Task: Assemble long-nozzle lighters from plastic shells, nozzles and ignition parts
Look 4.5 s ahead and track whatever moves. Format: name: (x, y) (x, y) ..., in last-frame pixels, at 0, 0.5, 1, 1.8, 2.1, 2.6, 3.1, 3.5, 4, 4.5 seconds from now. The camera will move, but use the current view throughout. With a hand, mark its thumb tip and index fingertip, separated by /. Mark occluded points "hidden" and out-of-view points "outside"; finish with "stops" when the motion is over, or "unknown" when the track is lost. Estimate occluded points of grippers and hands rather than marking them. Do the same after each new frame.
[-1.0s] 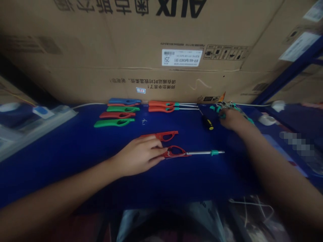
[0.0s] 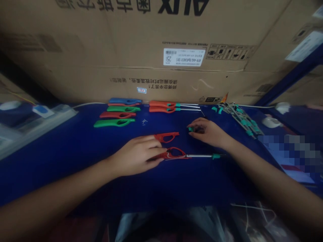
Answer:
teal plastic trigger: (191, 129) (192, 130) (177, 149) (174, 152) (173, 152) (172, 153) (172, 152) (173, 151) (176, 153) (176, 156)
left hand: (162, 158)/(167, 153) (162, 157)/(167, 153) (162, 160)/(169, 152) (164, 159)/(170, 153) (164, 159)/(170, 152) (164, 159)/(170, 152) (164, 159)/(172, 147) (164, 159)/(174, 154) (166, 160)/(176, 153) (162, 160)/(174, 156)
right hand: (190, 133)/(187, 129) (197, 130)/(191, 128) (186, 151)/(186, 153) (184, 156)/(182, 160) (183, 155)/(182, 160) (184, 156)/(183, 162) (183, 156)/(181, 157) (189, 150)/(183, 149) (190, 150)/(191, 156) (195, 155)/(190, 160)

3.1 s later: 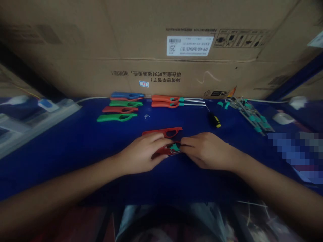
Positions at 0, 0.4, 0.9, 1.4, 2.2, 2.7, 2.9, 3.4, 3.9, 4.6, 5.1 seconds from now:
teal plastic trigger: (175, 147) (175, 147) (178, 149) (178, 152) (178, 153) (178, 154) (178, 154) (177, 153) stops
left hand: (166, 154)/(174, 143) (166, 155)/(176, 150) (168, 155)/(179, 148) (164, 155)/(176, 152) (166, 157)/(177, 155) (167, 157)/(177, 154) (167, 157)/(176, 155) (165, 157)/(175, 155) (166, 157)/(177, 154) (164, 156)/(175, 155) (166, 155)/(173, 150)
right hand: (185, 151)/(184, 153) (192, 146)/(186, 145) (193, 146)/(194, 152) (198, 151)/(193, 156) (196, 153)/(197, 159) (198, 155)/(195, 158) (196, 154)/(195, 160) (192, 153)/(191, 158) (197, 150)/(200, 159) (186, 151)/(187, 150) (183, 156)/(176, 154)

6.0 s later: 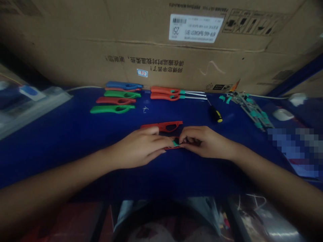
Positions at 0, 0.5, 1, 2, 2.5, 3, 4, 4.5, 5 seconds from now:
right hand: (183, 146)/(181, 147) (182, 146)/(179, 146) (182, 147)/(179, 147) (183, 147)/(179, 148) (182, 147)/(179, 148) (182, 147)/(178, 148) (226, 103)/(218, 93) (225, 106)/(222, 97) (231, 105)/(236, 96)

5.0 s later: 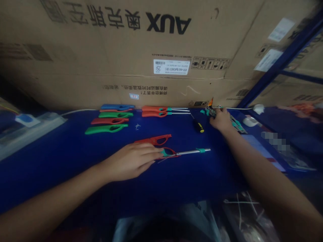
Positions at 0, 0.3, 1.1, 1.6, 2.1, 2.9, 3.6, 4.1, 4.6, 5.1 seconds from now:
small silvery piezo igniter: hidden hidden (201, 104) (158, 145) (156, 143) (160, 151) stops
left hand: (152, 161)/(165, 156) (152, 161)/(165, 156) (158, 151)/(164, 142) (160, 147)/(162, 146) (155, 142)/(156, 151) (158, 147)/(153, 160) (158, 149)/(155, 160) (160, 150)/(158, 160) (159, 150)/(159, 158) (160, 150)/(156, 160)
right hand: (211, 117)/(214, 110) (216, 117)/(218, 112) (203, 107)/(201, 106) (163, 159)/(163, 153) (168, 159)/(166, 161) (166, 154)/(167, 156) (166, 152)/(166, 155) stops

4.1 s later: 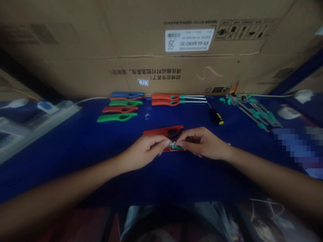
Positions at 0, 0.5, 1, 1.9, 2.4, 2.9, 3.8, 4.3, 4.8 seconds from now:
right hand: (176, 145)/(177, 148) (176, 146)/(176, 148) (175, 145)/(175, 147) (174, 145)/(174, 148) (177, 143)/(171, 140) (176, 143)/(177, 144) (175, 145)/(177, 146) (173, 144)/(178, 147) (175, 141)/(175, 143)

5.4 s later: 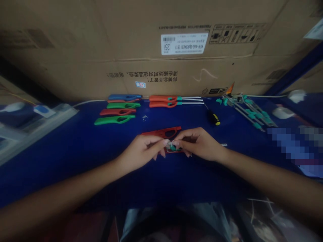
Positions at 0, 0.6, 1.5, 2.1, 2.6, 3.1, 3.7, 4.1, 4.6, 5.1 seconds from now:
red lighter shell cover half: (161, 132) (161, 132) (161, 132) (161, 132) (161, 132) (161, 132) (161, 132) (173, 125) (166, 139) (166, 146)
small silvery piezo igniter: (169, 144) (163, 149) (162, 149) (162, 148) hidden hidden hidden (166, 149) (166, 149) hidden
left hand: (168, 142)/(164, 154) (162, 147)/(161, 150) (160, 151)/(161, 151) (158, 152)/(160, 149) (162, 155)/(175, 151) (161, 154)/(174, 152) (164, 154)/(176, 152) (157, 141)/(169, 135) (156, 144)/(163, 133) (157, 152)/(161, 145)
right hand: (172, 146)/(173, 148) (176, 137)/(174, 140) (178, 159)/(164, 150) (183, 148)/(176, 144) (184, 150)/(182, 151) (184, 149)/(183, 150) (188, 136)/(173, 133) (185, 131)/(186, 132) (184, 133)/(176, 129) (178, 152)/(172, 141)

